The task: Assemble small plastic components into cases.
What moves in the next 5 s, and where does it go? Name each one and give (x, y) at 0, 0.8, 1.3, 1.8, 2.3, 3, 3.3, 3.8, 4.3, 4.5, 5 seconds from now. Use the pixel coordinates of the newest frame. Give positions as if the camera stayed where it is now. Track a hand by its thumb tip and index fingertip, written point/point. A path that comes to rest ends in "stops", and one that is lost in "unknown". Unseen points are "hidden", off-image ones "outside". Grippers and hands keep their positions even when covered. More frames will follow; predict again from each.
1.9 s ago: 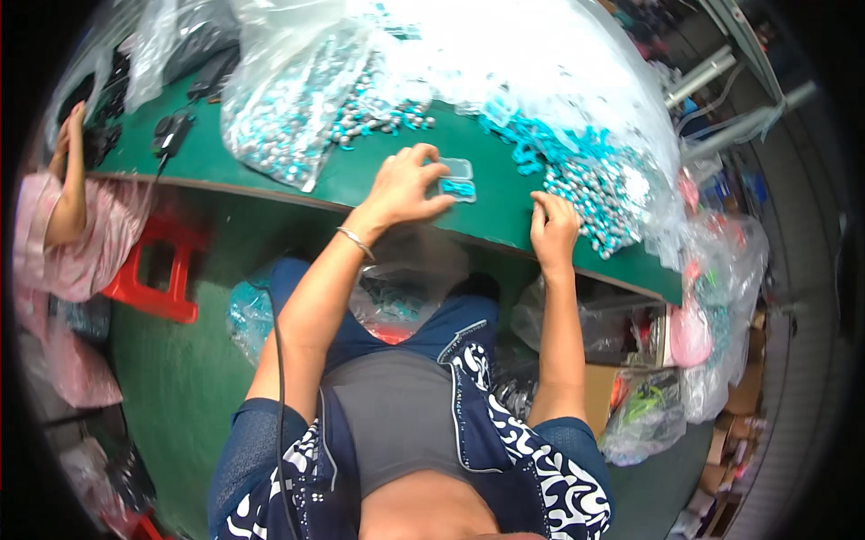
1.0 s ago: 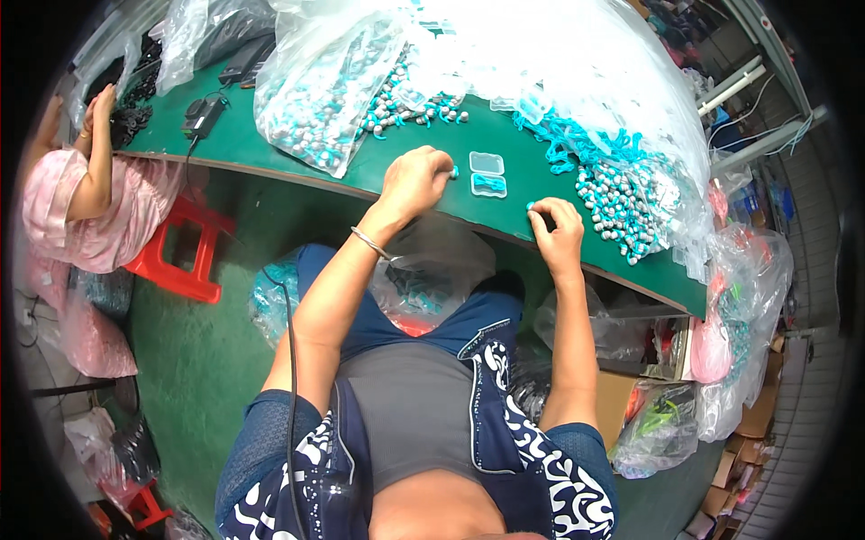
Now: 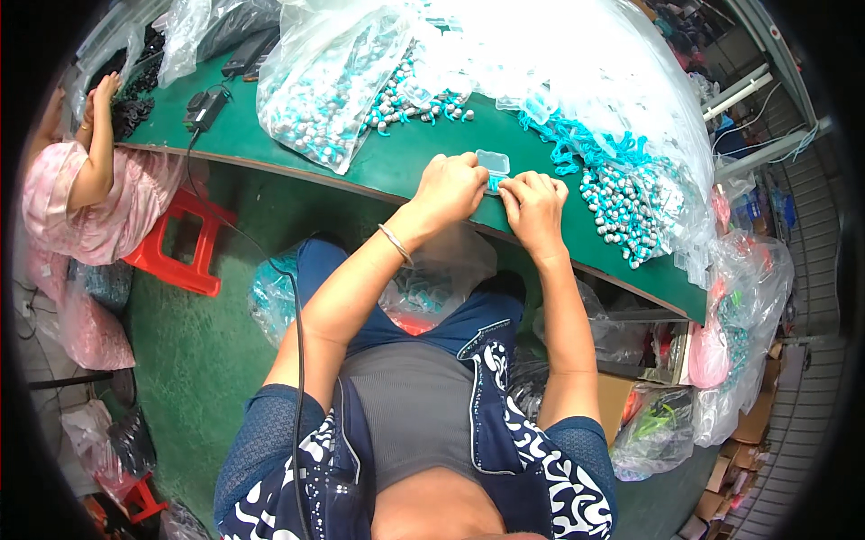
clear plastic case: (493, 171) (495, 177) (498, 184) (502, 225) hidden hidden hidden hidden hidden hidden hidden
turquoise nose clip: hidden hidden hidden hidden hidden (530, 133) (508, 179) (488, 184) (500, 181) stops
gray and turquoise earplug: (522, 203) (503, 193) hidden hidden hidden hidden hidden hidden hidden hidden hidden
left hand: (482, 187)/(480, 181) (482, 199)/(487, 168) (490, 190)/(489, 174) (492, 234)/(485, 219) (451, 304)/(447, 294) (489, 203)/(495, 174) (488, 205)/(487, 172) (489, 205)/(486, 175) (488, 186)/(487, 161) (467, 123)/(470, 109) (456, 164)/(458, 157)
right hand: (502, 192)/(504, 187) (503, 165)/(506, 153) (498, 197)/(501, 177) (534, 121)/(536, 114) (504, 192)/(504, 187) (539, 142)/(543, 134) (517, 192)/(525, 186) (498, 190)/(500, 184) (511, 189)/(514, 181) (528, 192)/(528, 184) (588, 199)/(591, 195)

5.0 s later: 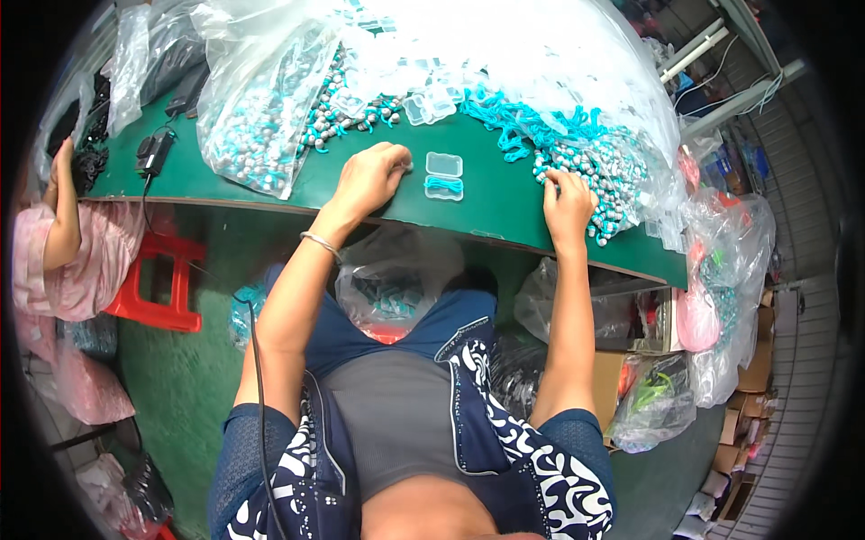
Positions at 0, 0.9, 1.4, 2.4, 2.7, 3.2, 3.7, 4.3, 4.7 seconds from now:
clear plastic case: (443, 177) (443, 177) (443, 177) (443, 177) (443, 177) (443, 177) (446, 178) (443, 196) (440, 198)
gray and turquoise earplug: (408, 166) (413, 173) (411, 176) (445, 188) (445, 189) (446, 191) (446, 192) (440, 200) hidden
gray and turquoise earplug: (542, 175) (500, 177) (494, 184) (459, 190) (460, 190) (462, 192) (464, 193) (454, 205) hidden
left hand: (402, 168)/(403, 160) (407, 178)/(405, 172) (406, 180)/(403, 175) (439, 189)/(438, 185) (436, 190)/(436, 176) (431, 198)/(434, 185) (432, 200)/(438, 186) (433, 219)/(433, 186) (435, 218)/(438, 177)
right hand: (546, 182)/(548, 177) (507, 188)/(507, 177) (497, 207)/(499, 193) (461, 192)/(466, 186) (463, 190)/(465, 180) (465, 193)/(463, 184) (464, 165)/(463, 153) (465, 192)/(466, 181) (444, 220)/(455, 197)

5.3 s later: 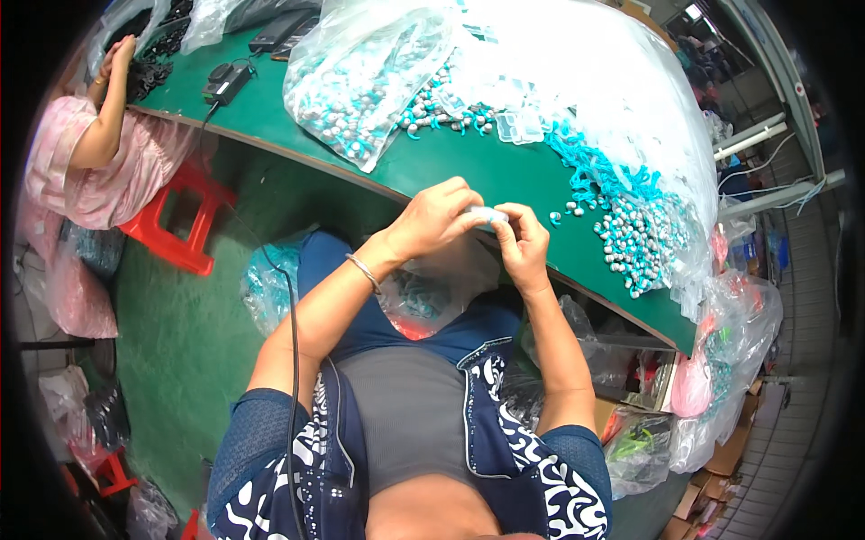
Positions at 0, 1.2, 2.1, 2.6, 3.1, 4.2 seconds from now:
clear plastic case: hidden (490, 161) (497, 197) stops
turquoise nose clip: hidden hidden hidden hidden (535, 169) (490, 199)
left hand: (481, 221)/(478, 206) (428, 309)/(421, 298) (460, 143)/(458, 126) (470, 149)/(468, 139) (476, 164)/(476, 155) (486, 218)/(496, 176)
right hand: (491, 221)/(498, 210) (496, 173)/(499, 156) (556, 180)/(559, 170) (557, 162)/(559, 155) (538, 186)/(542, 179) (500, 208)/(502, 200)

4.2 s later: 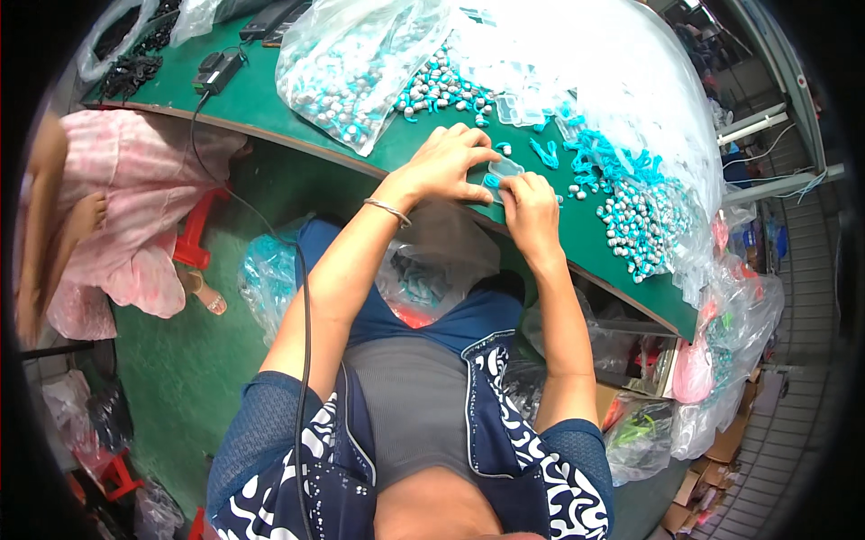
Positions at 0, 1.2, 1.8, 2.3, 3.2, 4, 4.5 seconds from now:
clear plastic case: (501, 180) (501, 178) (501, 178) (501, 178) (500, 177) (495, 190) (477, 236)
turquoise nose clip: (492, 182) (500, 185) (500, 185) (500, 185) (501, 186) (487, 217) (477, 239)
gray and turquoise earplug: hidden (472, 147) (472, 156) (489, 186) (487, 186) hidden hidden
gray and turquoise earplug: hidden (554, 200) (539, 203) (507, 195) (507, 195) hidden hidden
left hand: (488, 203)/(497, 159) (462, 150)/(468, 140) (464, 160)/(465, 151) (482, 187)/(485, 180) (484, 199)/(492, 165) (491, 187)/(482, 181) (473, 251)/(469, 226)
right hand: (502, 192)/(504, 184) (556, 205)/(561, 199) (540, 212)/(545, 211) (507, 198)/(511, 196) (517, 170)/(522, 161) (496, 193)/(497, 182) (494, 212)/(490, 192)

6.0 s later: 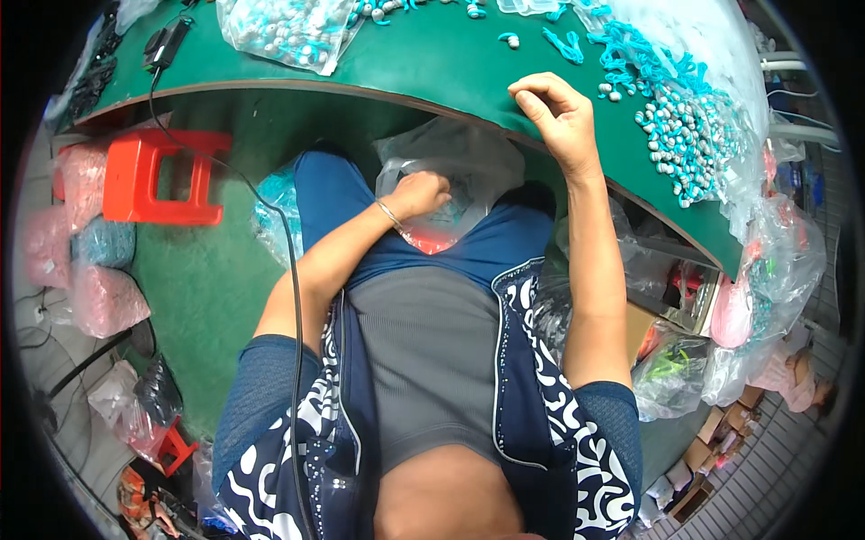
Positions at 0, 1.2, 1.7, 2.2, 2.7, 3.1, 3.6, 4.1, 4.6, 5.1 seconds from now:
left hand: (449, 200)/(442, 192) (536, 50)/(535, 45) (542, 48)/(539, 42) (547, 51)/(544, 47) (556, 44)/(547, 30) (544, 48)/(541, 42) (519, 96)/(523, 89) (428, 67)/(431, 43) (465, 43)/outside (455, 31)/(450, 7)
right hand: (513, 95)/(511, 90) outside outside outside outside outside (410, 4)/outside (435, 21)/outside (459, 45)/(458, 6) (478, 50)/(481, 7)

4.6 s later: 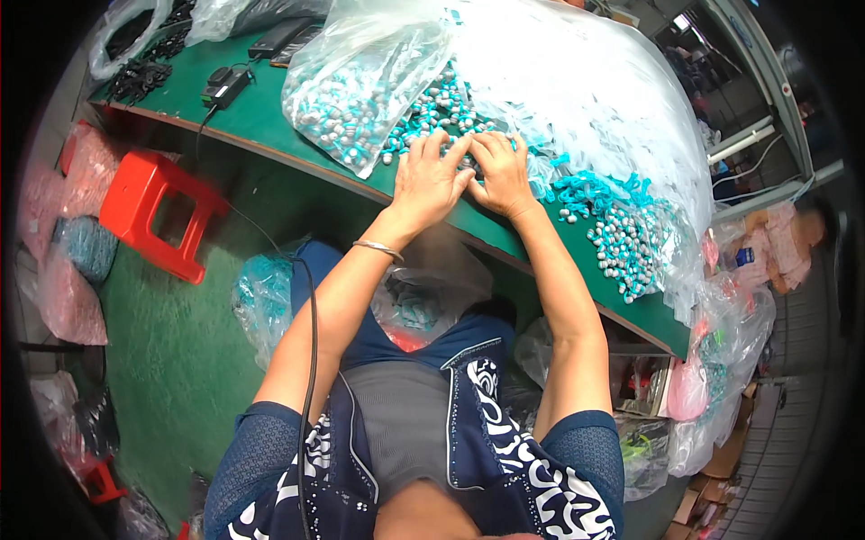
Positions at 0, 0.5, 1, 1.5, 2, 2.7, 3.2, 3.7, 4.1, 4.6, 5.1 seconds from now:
clear plastic case: hidden hidden (527, 185) (544, 174) (557, 249) (544, 239) (542, 236) stops
turquoise nose clip: hidden hidden hidden hidden hidden hidden (541, 191) (546, 196) (541, 234) stops
left hand: (467, 173)/(469, 137) (461, 162)/(461, 141) (461, 173)/(467, 157) (457, 174)/(464, 163) (515, 231)/(528, 221) (523, 222)/(525, 215) (522, 224)/(522, 217) (524, 225)/(524, 217) (523, 228)/(536, 218) (520, 231)/(533, 223) (520, 226)/(527, 213)
right hand: (460, 173)/(465, 141) (475, 180)/(483, 145) (525, 198)/(546, 177) (550, 191)/(562, 178) (560, 271)/(562, 267) (533, 255)/(548, 253) (548, 217)/(552, 213) (553, 206)/(556, 204) (549, 249)/(555, 247) (548, 242)/(551, 236) (553, 249)/(552, 236)

